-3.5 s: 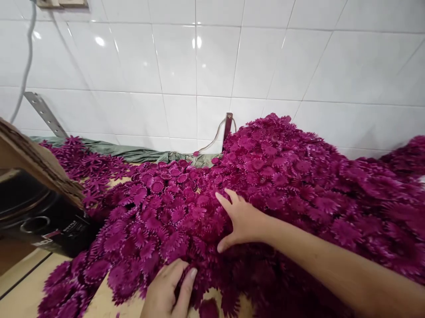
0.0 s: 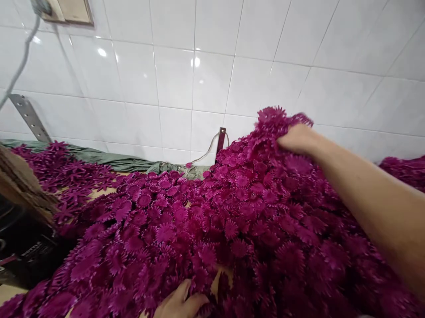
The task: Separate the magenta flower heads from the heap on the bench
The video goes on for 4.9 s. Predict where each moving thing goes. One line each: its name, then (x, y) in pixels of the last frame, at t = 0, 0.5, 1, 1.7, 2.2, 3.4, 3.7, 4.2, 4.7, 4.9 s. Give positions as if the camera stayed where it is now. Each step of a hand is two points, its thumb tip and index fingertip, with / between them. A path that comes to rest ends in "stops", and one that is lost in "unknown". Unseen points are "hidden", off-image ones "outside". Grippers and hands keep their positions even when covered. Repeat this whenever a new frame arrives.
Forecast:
handful of magenta flower heads: hidden hidden hidden hidden outside outside outside (259, 264) (280, 242) (290, 237)

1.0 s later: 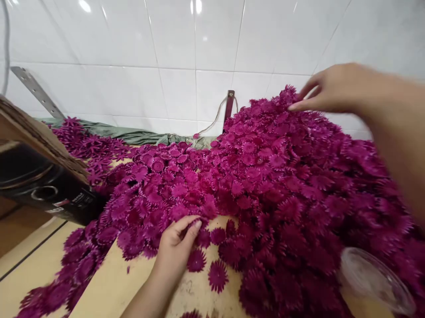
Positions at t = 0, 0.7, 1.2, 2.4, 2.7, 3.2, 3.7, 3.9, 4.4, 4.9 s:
handful of magenta flower heads: hidden hidden (292, 307) (283, 298) (266, 271) (261, 213) (283, 194) (294, 188) (328, 130) (341, 149)
left hand: (202, 222)/(202, 218) (166, 235)/(171, 225) (166, 242)/(172, 233) (170, 253)/(174, 243) (180, 265)/(187, 252) unknown
right hand: (290, 90)/(300, 108) (234, 218)/(226, 221) (172, 268)/(169, 256) (261, 310)/(282, 261) (255, 288)/(285, 250) (272, 210)/(264, 205) (273, 199)/(274, 199) (277, 197)/(275, 194) (304, 140)/(309, 133) unknown

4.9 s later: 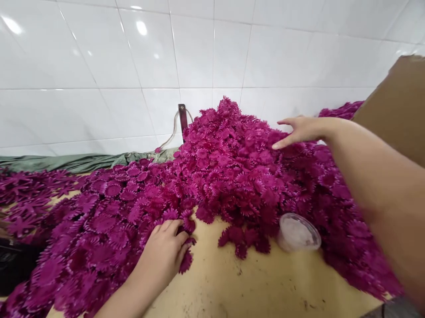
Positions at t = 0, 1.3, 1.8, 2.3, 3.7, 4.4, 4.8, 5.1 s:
clear plastic tub: (298, 233) (297, 238) (299, 235) (309, 241) (301, 242) stops
magenta flower head: hidden hidden hidden hidden (212, 243) (195, 236) (184, 229) (186, 239)
left hand: (187, 239)/(187, 241) (181, 256)/(185, 248) (250, 247)/(248, 245) (302, 222)/(298, 217) (220, 247)/(217, 252) (198, 238)/(192, 251) (181, 231)/(179, 245) (184, 226)/(192, 235)

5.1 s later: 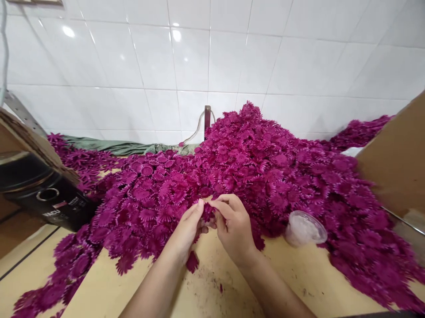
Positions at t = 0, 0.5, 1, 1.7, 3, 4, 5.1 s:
magenta flower head: (208, 212) (211, 218) (205, 191) hidden hidden hidden hidden
magenta flower head: hidden hidden hidden (215, 220) (216, 192) hidden hidden
left hand: (207, 201)/(212, 212) (217, 196)/(214, 213) (202, 173)/(203, 189) (220, 205)/(218, 224) (213, 182)/(208, 191) (213, 204)/(213, 211) (218, 211)/(218, 218)
right hand: (220, 210)/(208, 205) (221, 237)/(207, 235) (238, 233)/(222, 232) (221, 216)/(218, 217) (232, 232)/(222, 220) (221, 192)/(222, 199) (232, 198)/(228, 186)

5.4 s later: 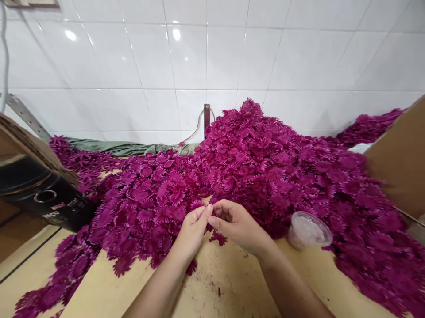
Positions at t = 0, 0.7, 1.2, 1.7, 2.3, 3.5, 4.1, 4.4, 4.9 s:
left hand: (215, 205)/(214, 221) (217, 216)/(214, 229) (208, 220)/(207, 224) (217, 221)/(219, 226) (211, 214)/(216, 218) (211, 223)/(205, 237) (219, 218)/(218, 219) (226, 221)/(222, 225) (226, 218)/(217, 227)
right hand: (210, 219)/(207, 216) (222, 206)/(217, 216) (231, 188)/(227, 172) (220, 207)/(221, 220) (222, 208)/(224, 214) (237, 176)/(233, 181) (219, 215)/(217, 210) (221, 221)/(218, 215) (220, 224)/(219, 218)

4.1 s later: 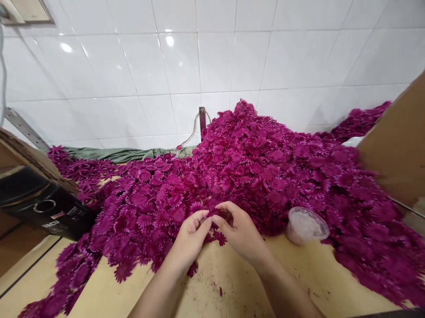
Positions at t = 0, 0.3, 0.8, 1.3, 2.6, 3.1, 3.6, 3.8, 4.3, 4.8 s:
magenta flower head: (213, 215) (216, 218) (214, 219) (215, 217) (201, 226) hidden hidden hidden hidden hidden
magenta flower head: hidden hidden hidden hidden hidden (214, 223) (212, 212) (195, 226) hidden hidden
left hand: (217, 218)/(216, 219) (224, 221)/(221, 225) (223, 217)/(216, 227) (221, 217)/(222, 226) (198, 229)/(201, 237) (215, 214)/(211, 229) (204, 225)/(203, 238) (193, 228)/(187, 239) (217, 216)/(211, 226) (216, 224)/(209, 236)
right hand: (218, 216)/(215, 210) (220, 221)/(216, 215) (219, 224)/(217, 218) (219, 218)/(217, 216) (233, 189)/(230, 184) (211, 226)/(212, 227) (229, 189)/(228, 193) (235, 188)/(231, 184) (214, 224)/(213, 212) (225, 200)/(225, 205)

